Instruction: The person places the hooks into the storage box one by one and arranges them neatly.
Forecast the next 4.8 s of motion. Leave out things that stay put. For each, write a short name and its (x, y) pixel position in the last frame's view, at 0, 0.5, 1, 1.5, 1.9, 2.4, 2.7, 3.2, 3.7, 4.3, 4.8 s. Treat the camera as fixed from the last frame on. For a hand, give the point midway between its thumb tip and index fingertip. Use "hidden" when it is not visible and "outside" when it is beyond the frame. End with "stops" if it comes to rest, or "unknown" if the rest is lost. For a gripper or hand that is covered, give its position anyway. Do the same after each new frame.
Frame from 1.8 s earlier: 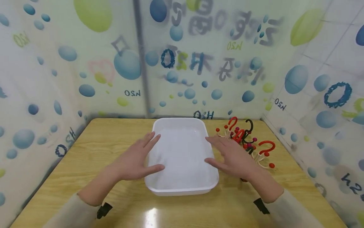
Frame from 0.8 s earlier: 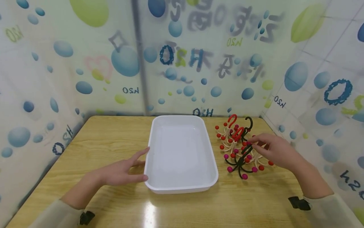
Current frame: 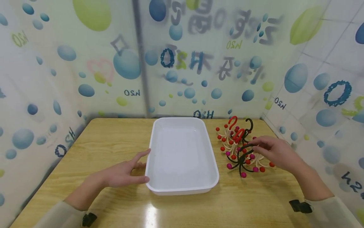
black multi-prong hook with pink tips: (242, 159) (243, 154) (225, 145) (196, 136) (181, 133) (171, 130) stops
right hand: (248, 147) (249, 141) (230, 130) (198, 121) (180, 119) (170, 116) (169, 116) (169, 116) (174, 112) (206, 118) (239, 128)

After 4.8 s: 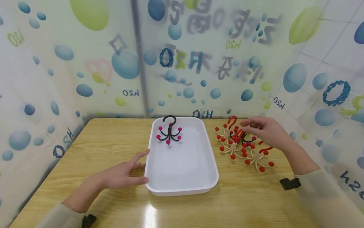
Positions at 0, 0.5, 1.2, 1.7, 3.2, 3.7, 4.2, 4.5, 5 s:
red and cream multi-prong hook: (259, 156) (259, 156) (259, 155) (263, 153) (205, 132) (191, 126) (187, 129) stops
right hand: (238, 128) (264, 138) (267, 144) (271, 141) (212, 118) (195, 113) (190, 117) (191, 119) (193, 120)

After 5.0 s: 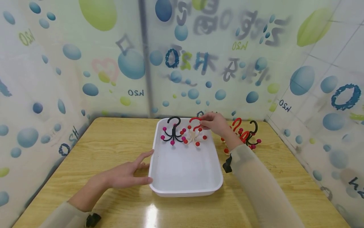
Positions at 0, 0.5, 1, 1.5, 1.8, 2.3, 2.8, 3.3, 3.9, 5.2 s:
red and cream multi-prong hook: (242, 140) (242, 140) (242, 140) (242, 140) (242, 140) (242, 140) (243, 147) (243, 143) (236, 143) (176, 140)
right hand: (197, 121) (200, 118) (214, 115) (237, 122) (248, 126) (246, 131) (243, 134) (246, 131) (239, 128) (177, 127)

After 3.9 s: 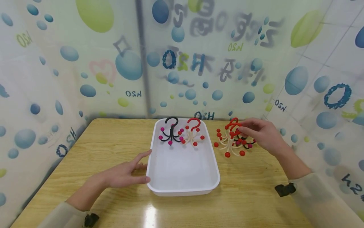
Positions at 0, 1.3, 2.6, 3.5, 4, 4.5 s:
red and cream multi-prong hook: (230, 140) (173, 139) (170, 146) stops
right hand: (236, 127) (175, 126) (174, 134) (211, 136) (241, 130) (254, 125)

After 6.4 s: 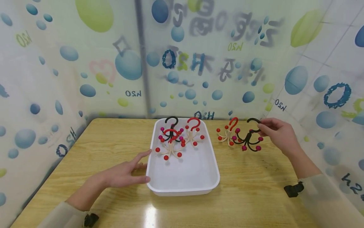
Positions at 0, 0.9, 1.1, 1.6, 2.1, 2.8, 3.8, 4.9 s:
black multi-prong hook with pink tips: (249, 136) (217, 138) (208, 138) (195, 139) (193, 142) stops
right hand: (255, 124) (224, 123) (214, 123) (198, 125) (196, 129) (196, 135) (207, 135) (237, 118)

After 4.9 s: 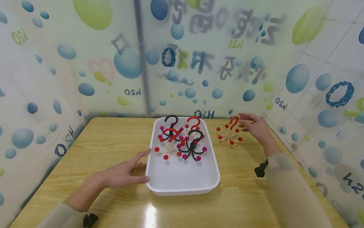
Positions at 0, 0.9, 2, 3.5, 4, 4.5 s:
red and cream multi-prong hook: (230, 131) (229, 133) (227, 152) (180, 164) stops
right hand: (237, 117) (235, 120) (235, 131) (184, 148) stops

